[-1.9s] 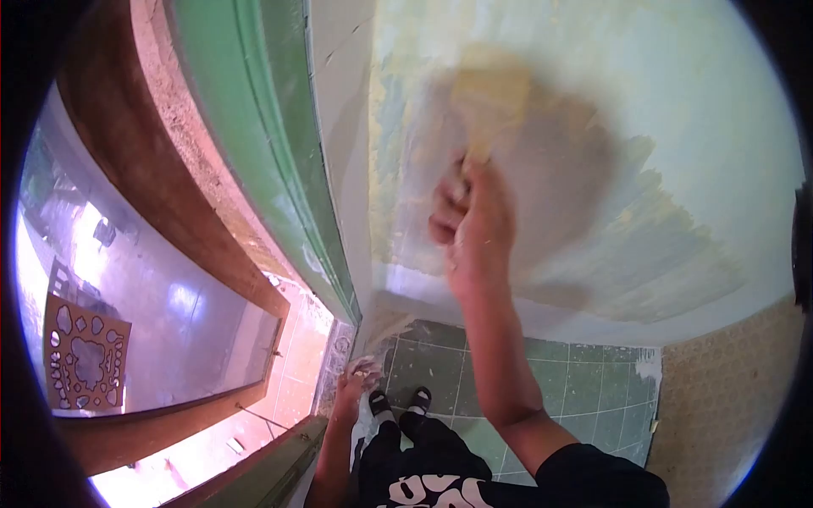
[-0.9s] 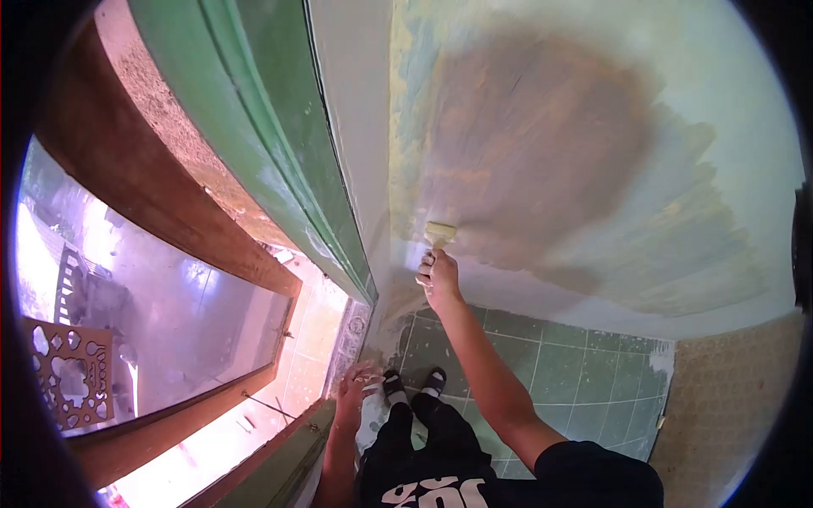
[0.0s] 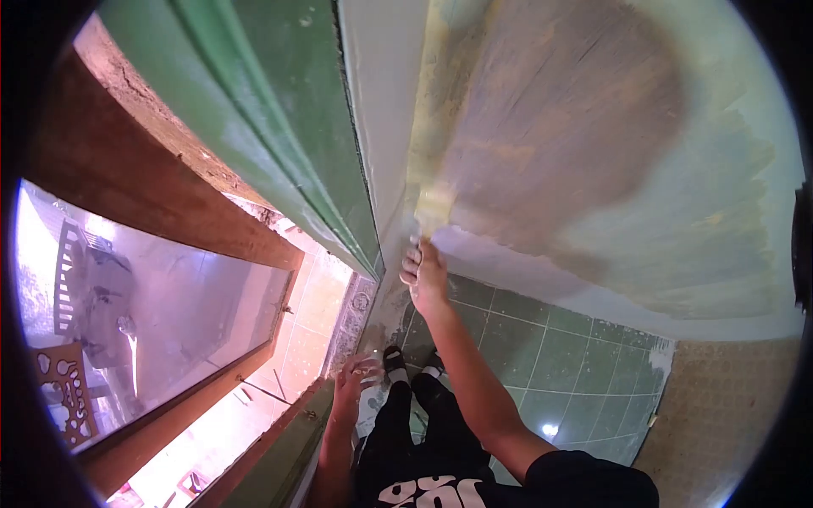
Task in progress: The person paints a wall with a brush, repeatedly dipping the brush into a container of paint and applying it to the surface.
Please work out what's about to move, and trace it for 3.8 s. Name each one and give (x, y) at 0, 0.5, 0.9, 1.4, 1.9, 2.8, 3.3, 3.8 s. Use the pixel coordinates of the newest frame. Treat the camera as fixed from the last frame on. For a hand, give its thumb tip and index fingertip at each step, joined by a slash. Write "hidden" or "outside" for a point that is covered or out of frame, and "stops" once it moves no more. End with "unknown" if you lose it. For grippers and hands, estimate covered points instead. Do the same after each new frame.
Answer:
wide paintbrush with red-tipped handle: (431, 216) (434, 223) (485, 69) (426, 192) (463, 302) (745, 247) (573, 268) (525, 305)
left hand: (363, 367)/(370, 355) (368, 366)/(375, 353) (363, 369)/(374, 352) (361, 369)/(369, 357) (375, 362)/(382, 350) (484, 335)/(488, 318) (491, 279)/(490, 274) (485, 296)/(485, 288)
right hand: (422, 237)/(414, 242) (424, 235)/(422, 238) (457, 117)/(443, 134) (413, 216)/(406, 220) (460, 313)/(455, 314) (737, 276)/(717, 280) (575, 282)/(564, 281) (525, 311)/(515, 316)

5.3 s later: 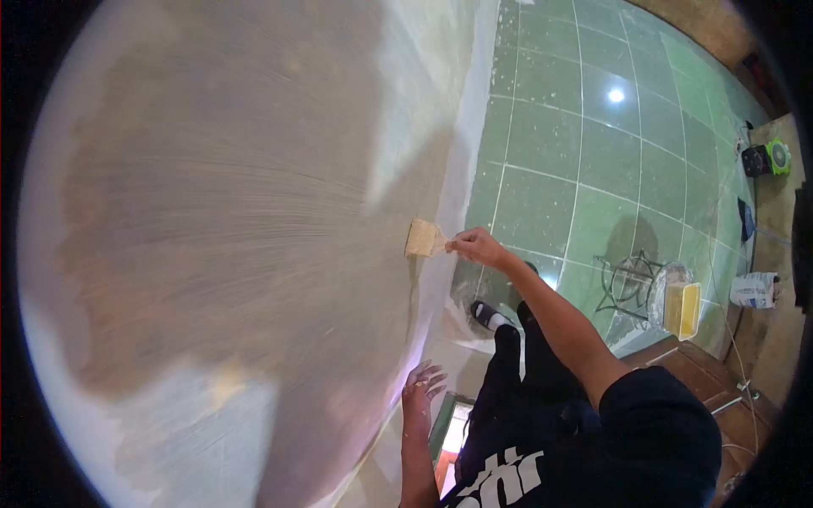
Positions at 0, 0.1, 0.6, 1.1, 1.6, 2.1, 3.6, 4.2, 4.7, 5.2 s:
wide paintbrush with red-tipped handle: (436, 241) (446, 241) (440, 217) hidden (443, 168) (461, 176) (538, 112) (653, 14) outside outside
left hand: (426, 374)/(429, 361) (429, 369)/(433, 356) (437, 368)/(437, 348) (429, 361)/(429, 337) (440, 350)/(441, 336) (451, 333)/(450, 316) (487, 181)/(484, 174) (561, 38)/(555, 43) outside outside/(563, 2)
right hand: (449, 243)/(452, 254) (457, 243)/(461, 253) (453, 218)/(468, 225) unknown

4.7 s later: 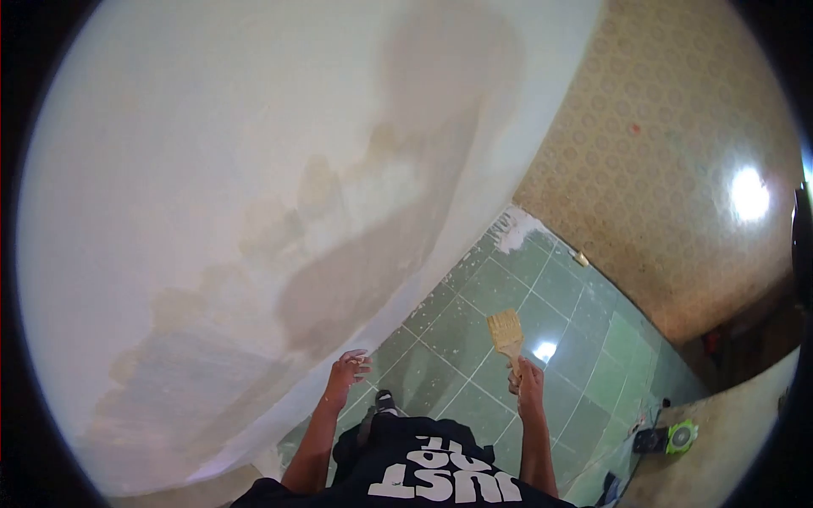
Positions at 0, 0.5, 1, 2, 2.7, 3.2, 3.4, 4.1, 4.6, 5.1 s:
wide paintbrush with red-tipped handle: (509, 344) (508, 275) (513, 372) outside outside outside outside outside (473, 486) (508, 413)
rectangular tub of yellow paint: outside outside outside outside outside outside outside outside outside (483, 464)
paint-spattered round metal stool: outside outside outside outside outside outside outside outside outside (478, 449)
left hand: (359, 358)/(365, 352) (400, 400)/(396, 391) outside/(502, 506) outside outside outside outside outside outside (459, 469)/(460, 466)
right hand: (522, 357)/(510, 367) (527, 282)/(523, 294) (531, 364)/(531, 368) outside outside outside outside outside (477, 494)/(478, 490) (509, 423)/(508, 423)

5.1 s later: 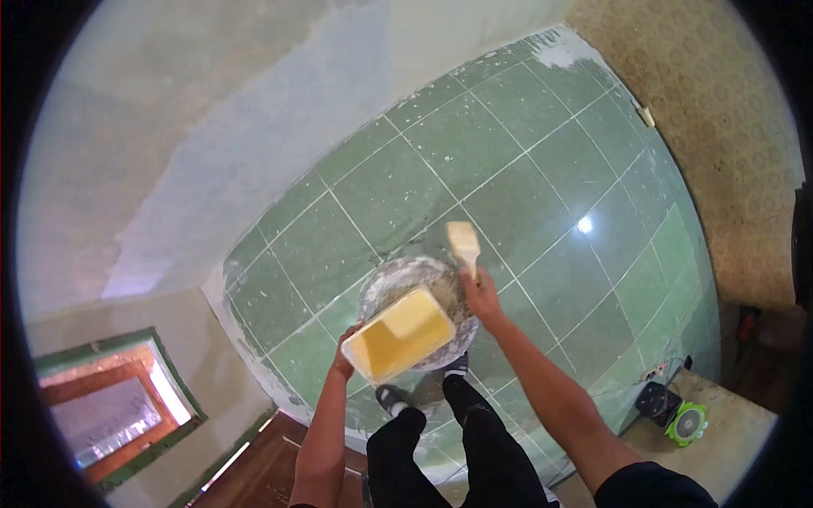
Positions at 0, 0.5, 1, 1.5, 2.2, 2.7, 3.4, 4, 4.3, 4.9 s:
wide paintbrush with red-tipped handle: (467, 251) (563, 187) (599, 200) (632, 221) (638, 257) (638, 225) (513, 139) (459, 132) (455, 140) (447, 137)
rectangular tub of yellow paint: (398, 335) (493, 235) (553, 235) (575, 235) (578, 233) (578, 233) (435, 148) (413, 155) (415, 160) (413, 163)
paint-spattered round metal stool: (417, 305) (490, 229) (535, 231) (544, 241) stops
left hand: (359, 329)/(367, 324) (441, 229)/(444, 223) (509, 215)/(507, 222) (532, 194)/(521, 203) (575, 214)/(566, 206) (567, 202)/(559, 220) (399, 113)/(396, 126) (388, 140)/(393, 154) (392, 147)/(399, 159) (385, 142)/(384, 156)
right hand: (462, 271)/(465, 274) (558, 198)/(556, 203) (597, 207)/(590, 214) (625, 230)/(616, 238) (631, 262)/(621, 262) (631, 233)/(624, 236) (498, 144)/(490, 149) (449, 134)/(446, 143) (446, 141)/(445, 149) (438, 141)/(442, 149)

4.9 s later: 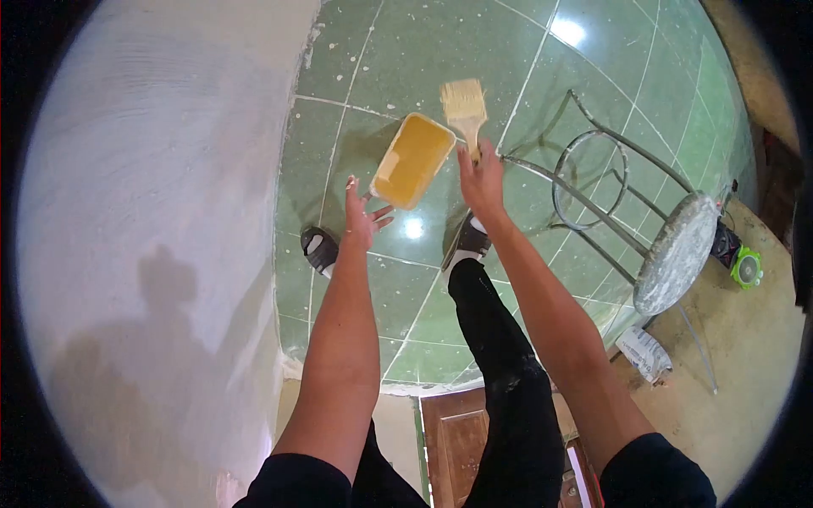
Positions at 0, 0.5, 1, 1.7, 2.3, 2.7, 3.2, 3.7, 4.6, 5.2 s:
wide paintbrush with red-tipped handle: (467, 121) (424, 154) (414, 136) (427, 152) (444, 157) (474, 162) (516, 167) (503, 158) (513, 182) (513, 200)
rectangular tub of yellow paint: (413, 161) (413, 161) (413, 161) (413, 161) (413, 161) (430, 166) (477, 169) (487, 172) stops
left hand: (352, 178)/(360, 182) (300, 200)/(309, 204) (294, 190)/(306, 193) (367, 223)/(369, 218) (384, 201)/(374, 174) (404, 204)/(403, 175) (454, 203)/(453, 176) (459, 210)/(445, 177) (385, 285)/(368, 257) (365, 317)/(347, 285)
right hand: (460, 145)/(471, 149) (422, 164)/(432, 170) (409, 139)/(421, 142) (436, 162)/(440, 160) (449, 165)/(451, 156) (477, 169)/(477, 163) (520, 173)/(521, 167) (498, 159)/(501, 160) (517, 187)/(518, 181) (517, 221)/(519, 203)

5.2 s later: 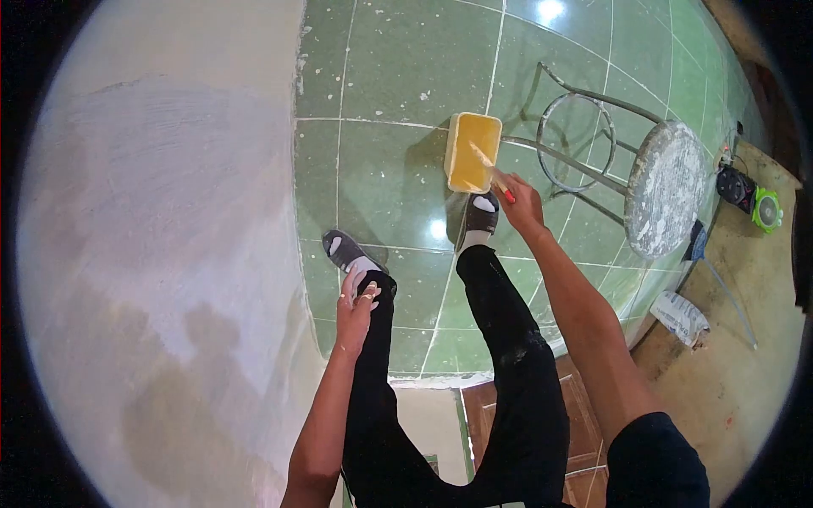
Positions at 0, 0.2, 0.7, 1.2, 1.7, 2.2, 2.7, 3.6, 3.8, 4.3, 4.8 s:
wide paintbrush with red-tipped handle: (490, 169) (489, 174) (494, 168) (501, 161) (501, 156) (494, 161) (480, 146) (216, 118) (230, 109) hidden (164, 118)
left hand: (371, 286)/(355, 263) (377, 285)/(361, 262) (384, 286)/(367, 262) (389, 290)/(375, 270) (392, 285)/(384, 264) (370, 255)/(365, 239) (346, 247)/(346, 236) (324, 236)/(324, 224) (323, 239)/(324, 229) (312, 281)/(313, 262) (326, 294)/(325, 273)
right hand: (497, 186)/(497, 170) (498, 190)/(495, 172) (500, 179)/(500, 165) (516, 154)/(508, 160) (517, 134)/(517, 157) (508, 168)/(507, 163) (507, 153)/(498, 150) (237, 105)/(239, 106) (245, 98)/(250, 101) unknown

